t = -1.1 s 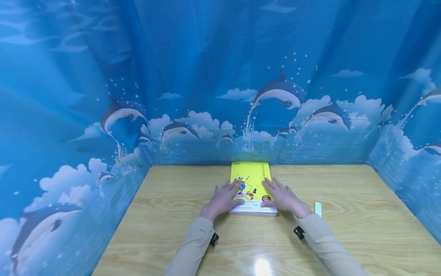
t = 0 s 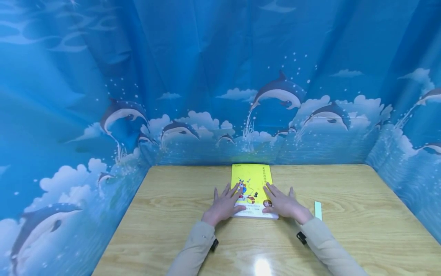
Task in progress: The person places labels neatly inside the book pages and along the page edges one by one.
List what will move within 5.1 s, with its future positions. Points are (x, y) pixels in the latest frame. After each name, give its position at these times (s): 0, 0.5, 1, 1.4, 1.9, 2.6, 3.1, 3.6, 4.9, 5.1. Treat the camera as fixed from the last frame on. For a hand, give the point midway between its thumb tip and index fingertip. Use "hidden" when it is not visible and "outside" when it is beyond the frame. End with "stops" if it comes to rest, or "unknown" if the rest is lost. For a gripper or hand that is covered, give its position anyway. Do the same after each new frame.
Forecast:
yellow paperback book: (254, 191) (254, 193) (255, 196) (256, 198) (257, 201) (259, 206) (260, 210) stops
right hand: (263, 199) (264, 202) (265, 205) (267, 209) (268, 213) (269, 219) (270, 223) (271, 225) (275, 223) (277, 220)

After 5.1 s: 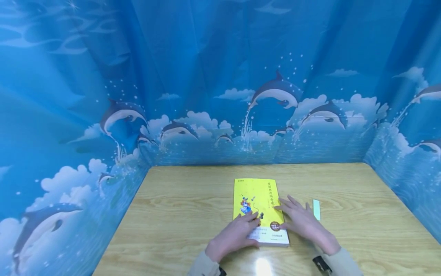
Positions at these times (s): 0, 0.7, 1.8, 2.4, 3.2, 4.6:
yellow paperback book: (259, 211) (259, 211) (257, 207) (252, 207) (241, 208) (238, 210)
left hand: (260, 234) (261, 234) (255, 226) (240, 204) (224, 198) (231, 211)
right hand: (276, 218) (286, 204) unknown

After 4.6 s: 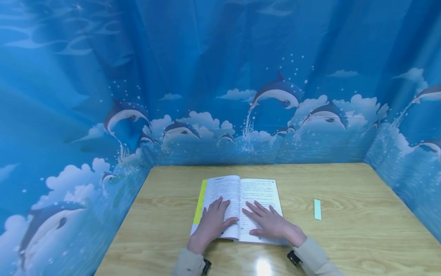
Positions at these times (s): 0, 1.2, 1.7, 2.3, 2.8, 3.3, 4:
pale green sticky label pad: (318, 209) (318, 209) (318, 209) (317, 209) (313, 206) (306, 203) (300, 202)
right hand: (246, 221) (267, 222) (283, 215) (321, 214) (315, 211) (307, 208) (298, 205)

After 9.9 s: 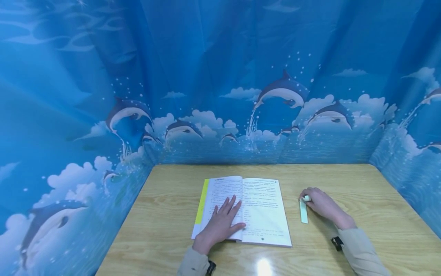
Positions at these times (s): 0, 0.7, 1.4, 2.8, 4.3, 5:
pale green sticky label: (306, 199) (306, 194) (298, 185) (280, 186) (287, 188) (287, 188)
right hand: (302, 202) (299, 195) (289, 184) (276, 186) (298, 187) (300, 213)

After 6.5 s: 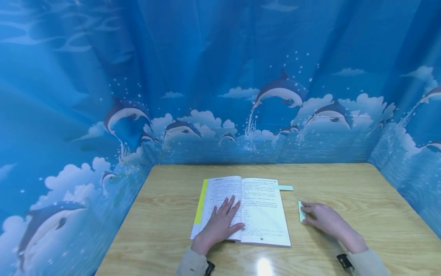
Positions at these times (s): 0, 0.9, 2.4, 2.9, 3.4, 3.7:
right hand: (301, 216) (301, 213) (302, 214) (300, 207) stops

